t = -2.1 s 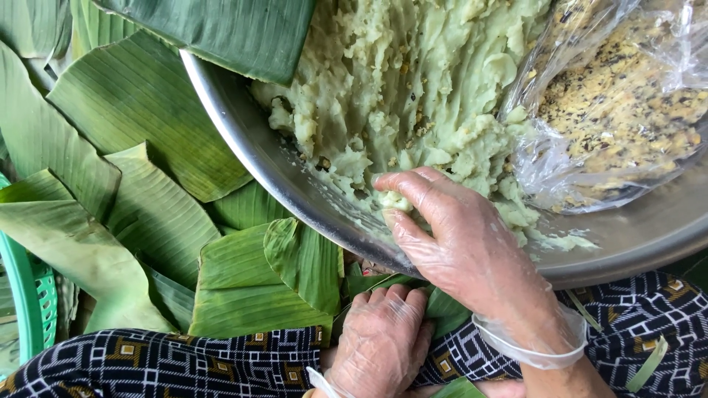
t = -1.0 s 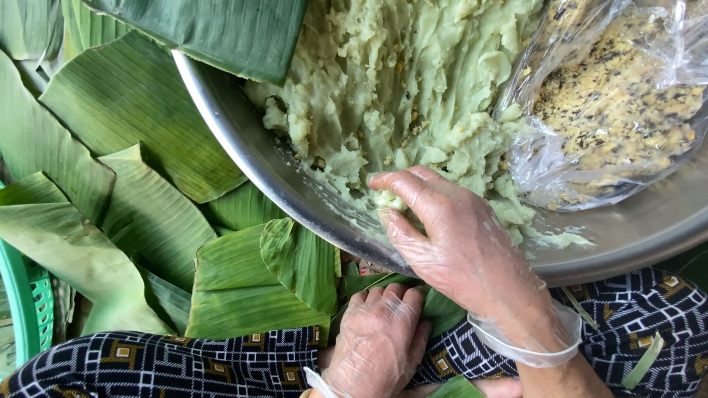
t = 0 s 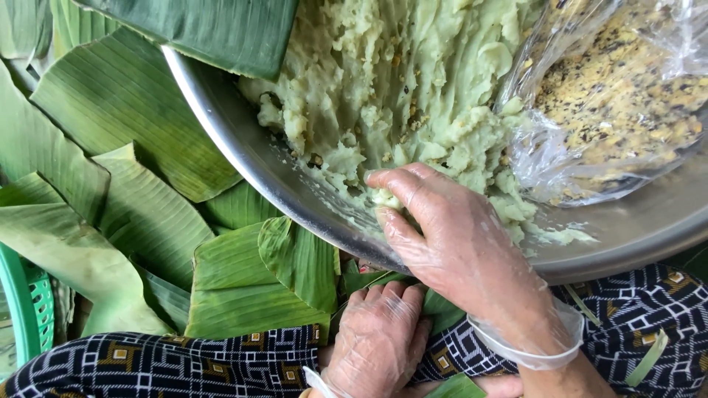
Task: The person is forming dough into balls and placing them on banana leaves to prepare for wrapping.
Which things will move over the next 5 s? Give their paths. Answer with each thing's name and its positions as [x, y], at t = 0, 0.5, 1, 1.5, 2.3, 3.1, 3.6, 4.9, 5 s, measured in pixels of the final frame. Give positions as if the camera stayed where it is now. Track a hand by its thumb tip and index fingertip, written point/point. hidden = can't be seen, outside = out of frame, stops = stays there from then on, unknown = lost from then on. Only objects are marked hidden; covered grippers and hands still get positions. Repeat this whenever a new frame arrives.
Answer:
pale green dough ball: [387, 199] [389, 200] [401, 187] [437, 171] [414, 163] [416, 151] [391, 130] [427, 148] [444, 142]
left hand: [423, 326]/[417, 302] [414, 312]/[415, 297] [356, 272]/[367, 246] [373, 209]/[394, 197] [429, 150]/[434, 92] [424, 162]/[437, 84] [359, 94]/[360, 55] [390, 121]/[393, 53] [389, 121]/[393, 56]
right hand: [386, 218]/[373, 185] [385, 215]/[369, 189] [414, 185]/[384, 151] [444, 138]/[411, 145] [435, 172]/[433, 147] [446, 169]/[440, 131] [592, 109]/[560, 85] [427, 199]/[455, 89] [448, 216]/[471, 107]

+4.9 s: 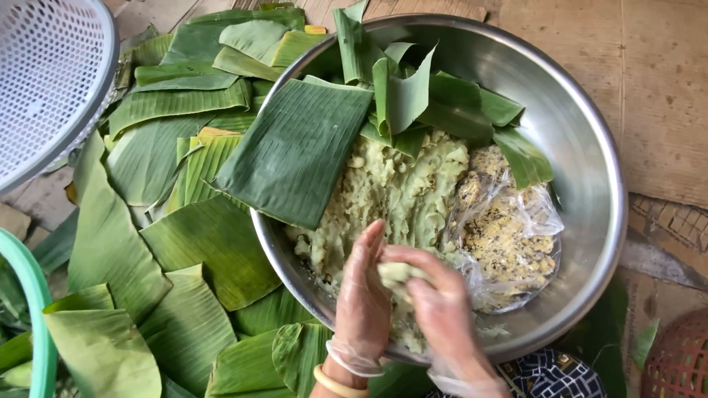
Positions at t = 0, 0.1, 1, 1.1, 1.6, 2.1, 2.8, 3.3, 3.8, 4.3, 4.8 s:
pale green dough ball: [398, 274] [407, 271] [390, 254] [384, 255] [386, 265] [373, 259] [379, 255] [394, 279] [398, 276] [390, 265] [396, 268]
left hand: [378, 259]/[379, 220] [377, 258]/[379, 221] [390, 249]/[395, 228] [399, 259]/[390, 229] [387, 260]/[384, 231] [370, 257]/[366, 228] [382, 260]/[377, 226] [384, 245]/[408, 225] [382, 241]/[406, 220] [378, 241]/[399, 220] [393, 245]/[408, 226]
right hand: [398, 303]/[412, 241] [410, 314]/[422, 252] [384, 288]/[384, 260] [388, 294]/[386, 267] [398, 292]/[392, 274] [448, 272]/[451, 250] [419, 266]/[433, 228] [401, 273]/[392, 253] [407, 283]/[391, 247] [386, 280]/[383, 237] [388, 283]/[389, 242]

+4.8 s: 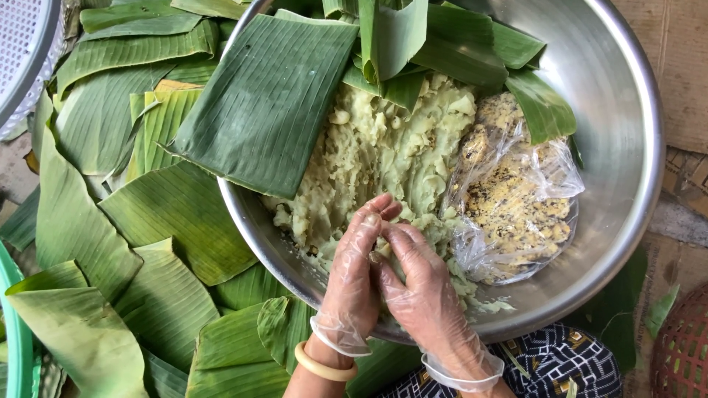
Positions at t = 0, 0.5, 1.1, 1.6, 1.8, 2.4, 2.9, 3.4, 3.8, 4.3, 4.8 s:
right hand: [374, 264]/[373, 219] [370, 265]/[369, 235] stops

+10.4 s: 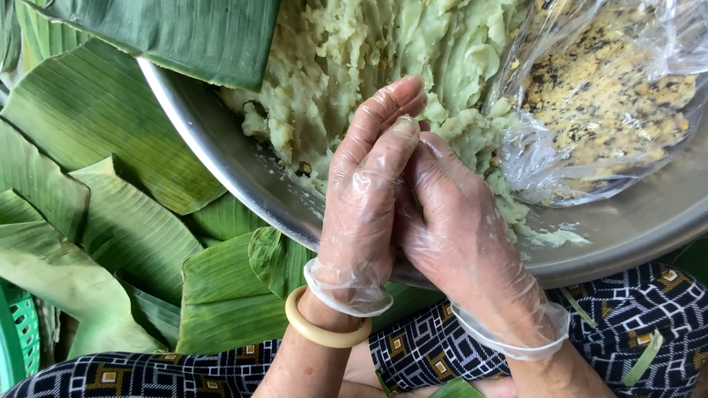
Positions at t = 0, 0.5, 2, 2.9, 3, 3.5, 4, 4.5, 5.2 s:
left hand: [405, 134]/[420, 89] [405, 132]/[420, 85] [397, 124]/[404, 77] [393, 119]/[404, 73] [392, 120]/[404, 74] [396, 128]/[411, 81] [397, 126]/[411, 79] [399, 130]/[413, 83] [404, 126]/[416, 81]
right hand: [383, 190]/[384, 156] [382, 189]/[384, 160] [391, 192]/[396, 182] [380, 213]/[388, 221] [377, 218]/[387, 223] [373, 213]/[383, 209] [373, 223]/[386, 231] [376, 224]/[388, 232] [378, 230]/[388, 237]

